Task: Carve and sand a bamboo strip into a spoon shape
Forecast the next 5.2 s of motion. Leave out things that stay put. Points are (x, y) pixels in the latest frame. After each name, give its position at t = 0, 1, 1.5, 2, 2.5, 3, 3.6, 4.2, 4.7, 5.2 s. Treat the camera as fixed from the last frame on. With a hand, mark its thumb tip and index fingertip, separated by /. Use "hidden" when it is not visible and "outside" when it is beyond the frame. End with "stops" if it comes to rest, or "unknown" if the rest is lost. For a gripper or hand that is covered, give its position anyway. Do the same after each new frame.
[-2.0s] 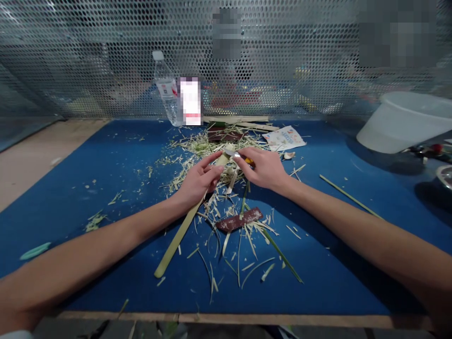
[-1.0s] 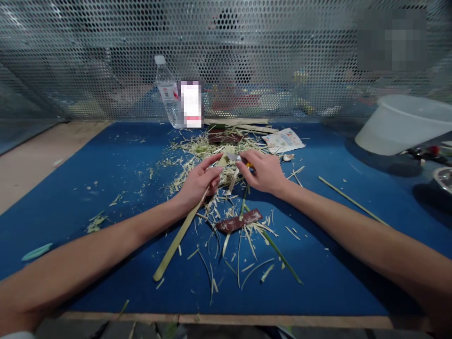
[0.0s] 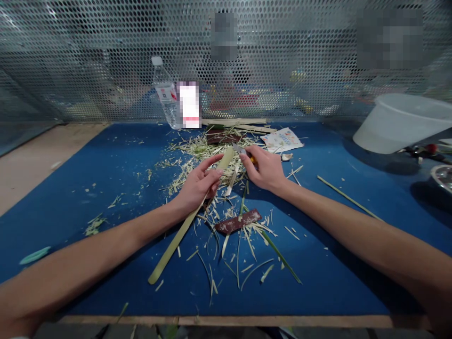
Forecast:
yellow and black utility knife: (252, 158) (253, 157) (246, 166) (252, 157) (245, 167) (247, 162) (245, 168) (245, 168) (244, 169) (245, 165)
left hand: (225, 170)/(225, 156) (225, 171)/(225, 157) (226, 169)/(225, 156) (226, 169)/(225, 157) (225, 169)/(228, 161) (225, 168)/(228, 160) (225, 169)/(227, 162) (225, 169)/(229, 161) (225, 169)/(229, 163) (223, 167)/(226, 167)
right hand: (242, 155)/(241, 156) (244, 153)/(243, 152) (235, 166)/(234, 162) (242, 155)/(242, 155) (234, 169)/(234, 164) (237, 160)/(239, 158) (233, 171)/(234, 165) (233, 169)/(234, 164) (234, 172)/(233, 167) (235, 165)/(237, 162)

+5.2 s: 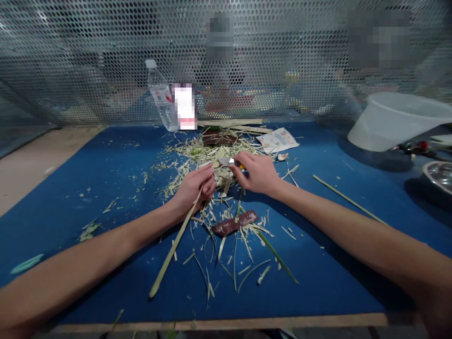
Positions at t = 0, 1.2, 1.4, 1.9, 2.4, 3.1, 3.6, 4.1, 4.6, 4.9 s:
pale green bamboo strip: (186, 221) (186, 223) (186, 222) (186, 222) (187, 222) (186, 223) (187, 218) (184, 218) (184, 219) (182, 211)
yellow and black utility knife: (241, 167) (250, 157) (248, 160) (239, 174) (238, 174) (246, 159) (247, 158) (243, 164) (244, 165) (236, 182)
left hand: (218, 169)/(221, 169) (220, 173)/(225, 164) (220, 172)/(226, 168) (219, 171)/(220, 174) (219, 171)/(221, 172) (212, 163)/(220, 171) (212, 153)/(213, 170) (211, 156)/(215, 164) (212, 160)/(214, 170) (209, 153)/(223, 156)
right hand: (230, 166)/(233, 163) (238, 154)/(241, 156) (237, 157)/(239, 159) (226, 176)/(228, 171) (225, 177)/(227, 172) (236, 156)/(231, 154) (227, 151)/(227, 158) (223, 154)/(236, 168) (225, 157)/(236, 170) (219, 181)/(226, 189)

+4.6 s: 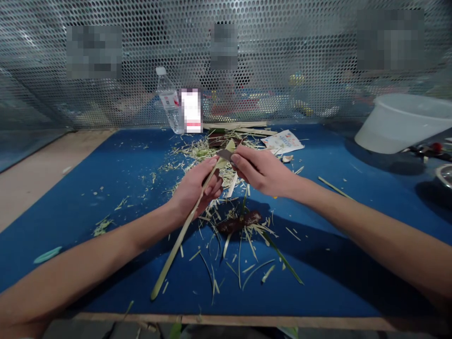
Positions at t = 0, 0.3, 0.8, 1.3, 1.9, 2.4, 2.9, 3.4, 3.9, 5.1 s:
yellow and black utility knife: (249, 165) (241, 181) (248, 166) (244, 173) (252, 156) (245, 163) (246, 164) (245, 159) (270, 127) (242, 164)
left hand: (218, 160)/(221, 170) (216, 154)/(229, 157) (216, 155)/(217, 165) (218, 158)/(223, 159) (225, 168)/(230, 163) (232, 169)/(225, 134) (229, 166)/(233, 154) (229, 159)/(230, 156) (230, 164)/(232, 142) (227, 161)/(229, 163)
right hand: (231, 157)/(242, 170) (225, 180)/(232, 188) (230, 161)/(239, 172) (226, 172)/(230, 180) (242, 148)/(244, 164) (233, 163)/(230, 157) (230, 162)/(228, 156) (232, 157)/(232, 151) (254, 123)/(254, 126) (229, 163)/(227, 159)

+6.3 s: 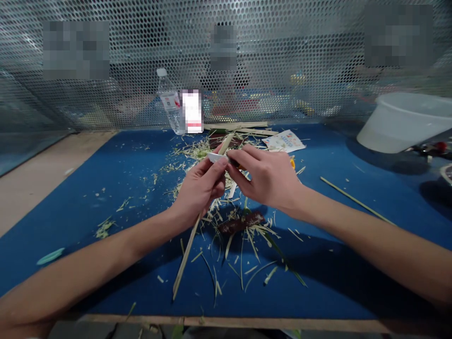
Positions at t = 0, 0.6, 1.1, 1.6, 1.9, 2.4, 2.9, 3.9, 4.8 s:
yellow and black utility knife: (242, 166) (244, 163) (244, 165) (242, 164) (262, 137) (245, 167) (251, 152) (261, 143) (251, 155)
left hand: (229, 158)/(231, 158) (231, 159)/(231, 166) (232, 160)/(232, 159) (229, 157)/(230, 161) (234, 164)/(234, 150) (236, 170)/(235, 163) (230, 160)/(226, 164) (239, 175)/(236, 161) (236, 175)/(228, 164)
right hand: (229, 166)/(228, 162) (231, 161)/(231, 158) (232, 165)/(226, 157) (230, 166)/(228, 162) (248, 136)/(245, 135) (231, 167)/(228, 161) (238, 148)/(237, 146) (247, 139)/(244, 142) (236, 154)/(236, 152)

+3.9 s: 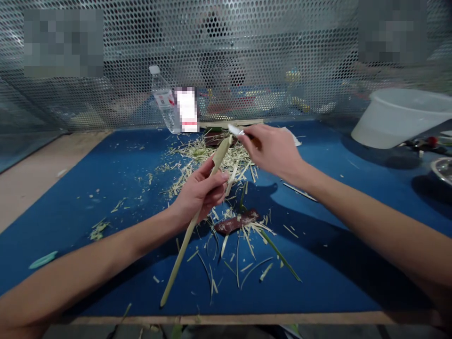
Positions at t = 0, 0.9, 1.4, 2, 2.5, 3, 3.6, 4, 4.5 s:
yellow and black utility knife: (255, 141) (246, 153) (265, 134) (262, 136) (242, 160) (244, 159) (257, 144) (245, 156) (247, 160)
left hand: (233, 174)/(229, 160) (230, 174)/(222, 163) (235, 178)/(230, 163) (234, 181)/(232, 160) (230, 173)/(227, 161) (227, 168)/(224, 163) (225, 167)/(217, 175) (224, 167)/(216, 173) (224, 166)/(219, 169)
right hand: (241, 138)/(239, 141) (231, 153)/(231, 151) (249, 129)/(250, 138) (247, 133)/(248, 138) (227, 159)/(226, 155) (230, 157)/(228, 154) (243, 139)/(242, 141) (230, 154)/(230, 152) (232, 160)/(231, 156)

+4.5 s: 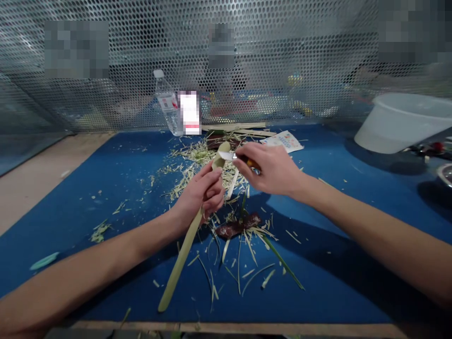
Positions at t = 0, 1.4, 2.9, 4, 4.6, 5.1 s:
pale green bamboo strip: (195, 223) (197, 224) (201, 213) (204, 213) stops
yellow and black utility knife: (249, 164) (265, 145) (255, 158) (260, 158) (257, 154) (274, 132)
left hand: (226, 170)/(222, 173) (225, 172)/(228, 181) (231, 172)/(231, 170) (233, 178)/(232, 176) (232, 170)/(229, 166) (232, 176)/(233, 154)
right hand: (235, 163)/(233, 159) (250, 142)/(246, 143) (240, 163)/(238, 156) (244, 166)/(243, 161) (239, 159)/(240, 153) (259, 133)/(256, 129)

